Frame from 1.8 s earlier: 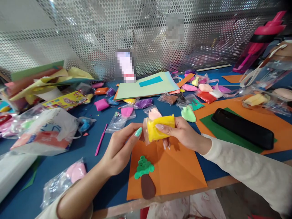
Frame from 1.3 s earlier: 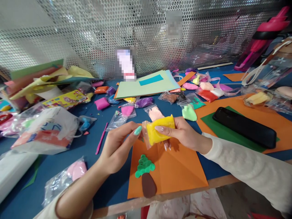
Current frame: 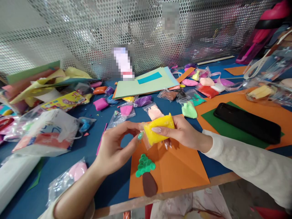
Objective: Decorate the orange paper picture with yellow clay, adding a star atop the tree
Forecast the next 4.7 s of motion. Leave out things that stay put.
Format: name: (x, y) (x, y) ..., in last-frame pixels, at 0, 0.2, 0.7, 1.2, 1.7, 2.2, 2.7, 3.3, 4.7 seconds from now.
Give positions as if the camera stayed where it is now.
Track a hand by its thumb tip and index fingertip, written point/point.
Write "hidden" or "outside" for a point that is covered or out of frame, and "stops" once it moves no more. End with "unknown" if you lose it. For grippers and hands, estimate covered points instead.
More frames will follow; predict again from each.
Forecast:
plastic packet of yellow clay: (158, 130) (156, 129) (147, 120) (152, 121) (149, 122) (159, 136) (158, 137) (160, 130) (163, 126)
piece of yellow clay: hidden hidden hidden hidden hidden hidden hidden (142, 128) (124, 120)
left hand: (139, 134)/(143, 131) (140, 132)/(143, 141) (142, 133)/(138, 149) (151, 138)/(153, 151) (138, 130)/(140, 138) (144, 132)/(144, 133) (153, 141)/(153, 138) (140, 130)/(141, 129) (126, 121)/(125, 112)
right hand: (151, 135)/(154, 135) (149, 134)/(153, 136) (149, 132)/(162, 131) (154, 133)/(158, 141) (154, 135)/(163, 139) (158, 139)/(153, 128) (153, 143)/(154, 131) (157, 134)/(154, 127) (162, 131)/(159, 127)

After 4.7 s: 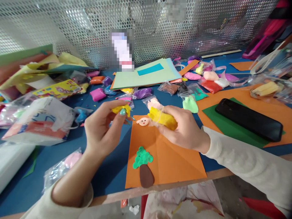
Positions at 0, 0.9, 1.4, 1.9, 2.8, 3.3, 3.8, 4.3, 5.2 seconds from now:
plastic packet of yellow clay: (162, 119) (167, 131) (168, 127) (168, 133) (163, 131) (165, 135) (165, 143) (160, 141) (174, 94)
piece of yellow clay: (121, 110) (145, 149) (140, 147) (142, 153) (135, 143) (132, 138) (132, 138) (131, 135) (133, 122)
left hand: (124, 112)/(122, 102) (143, 146)/(170, 131) (142, 141)/(167, 130) (146, 147)/(162, 140) (139, 117)/(138, 132) (144, 132)/(143, 140) (143, 134)/(142, 142) (141, 131)/(142, 137) (138, 122)/(141, 116)
right hand: (161, 124)/(159, 120) (155, 133)/(158, 129) (153, 132)/(157, 125) (152, 136)/(152, 127) (151, 116)/(155, 122) (152, 119)/(159, 132) (152, 126)/(153, 131) (153, 123)/(150, 129) (181, 81)/(177, 90)

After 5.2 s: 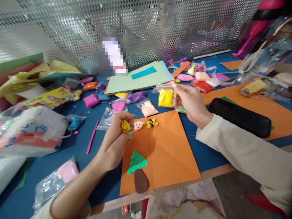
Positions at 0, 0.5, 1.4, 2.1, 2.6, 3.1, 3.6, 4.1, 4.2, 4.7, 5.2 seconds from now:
piece of yellow clay: (125, 127) (145, 126) (145, 128) (141, 119) (141, 127) (143, 132) (131, 119) (143, 132) (137, 127) (144, 136) (139, 127)
left hand: (131, 127)/(134, 120) (147, 131)/(151, 116) (148, 133)/(147, 119) (133, 124)/(130, 105) (140, 122)/(142, 123) (150, 134)/(153, 126) (120, 113)/(122, 105) (139, 129)/(145, 130) (128, 121)/(132, 120) (147, 138)/(155, 126) unknown
right hand: (171, 84)/(168, 92) (137, 132)/(142, 136) (140, 127)/(146, 137) (145, 122)/(141, 129) (142, 135)/(145, 144) (134, 148)/(139, 145) (139, 140)/(138, 133) (133, 147)/(144, 152) (136, 141)/(142, 146) (135, 151)/(141, 151) (138, 143)/(135, 141)

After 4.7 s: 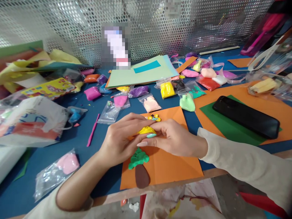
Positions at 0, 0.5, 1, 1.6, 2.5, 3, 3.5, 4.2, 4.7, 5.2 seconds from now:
piece of yellow clay: (147, 131) (142, 121) (148, 132) (147, 130) (144, 131) (143, 130) (148, 123) (148, 129) (145, 134) (134, 114)
right hand: (137, 146)/(143, 146) (141, 138)/(137, 136) (138, 145)/(153, 148) (140, 141)/(135, 140) (137, 141)/(141, 146) (148, 123)/(142, 129) (146, 120)/(146, 129) (140, 134)/(139, 138) (141, 128)/(152, 144) (163, 94)/(166, 104)

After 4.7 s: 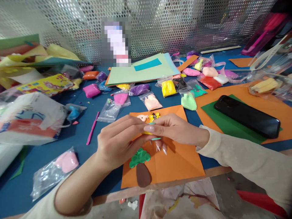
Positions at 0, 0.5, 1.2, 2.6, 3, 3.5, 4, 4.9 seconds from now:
piece of yellow clay: (148, 133) (136, 112) (121, 114) (146, 132) (131, 123) (147, 120) hidden hidden
left hand: (155, 134)/(155, 132) (135, 114)/(138, 113) (134, 110)/(128, 109) (158, 135)/(156, 121) (144, 118)/(139, 119) (144, 122)/(153, 110) (173, 149)/(185, 133) (163, 137)/(174, 129)
right hand: (144, 127)/(154, 143) (165, 92)/(168, 103) (149, 117)/(171, 132) (143, 130)/(152, 140) (154, 120)/(161, 130) (152, 108)/(149, 120) (156, 125)/(157, 132) (163, 132)/(164, 135)

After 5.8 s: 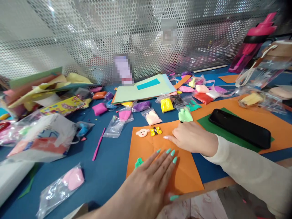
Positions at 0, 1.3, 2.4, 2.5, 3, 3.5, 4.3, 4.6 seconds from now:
left hand: (175, 192)/(180, 164) (178, 193)/(181, 167) (169, 183)/(176, 164) (169, 179)/(174, 167) (169, 163)/(172, 152) (173, 171)/(174, 153) (158, 137)/(155, 131) (161, 145)/(158, 135)
right hand: (167, 135)/(179, 139) (165, 136)/(176, 134) (164, 137)/(175, 135) (165, 135)/(175, 135) (172, 130)/(175, 136) (172, 130)/(174, 135) (158, 132)/(153, 136) (154, 141)/(154, 146)

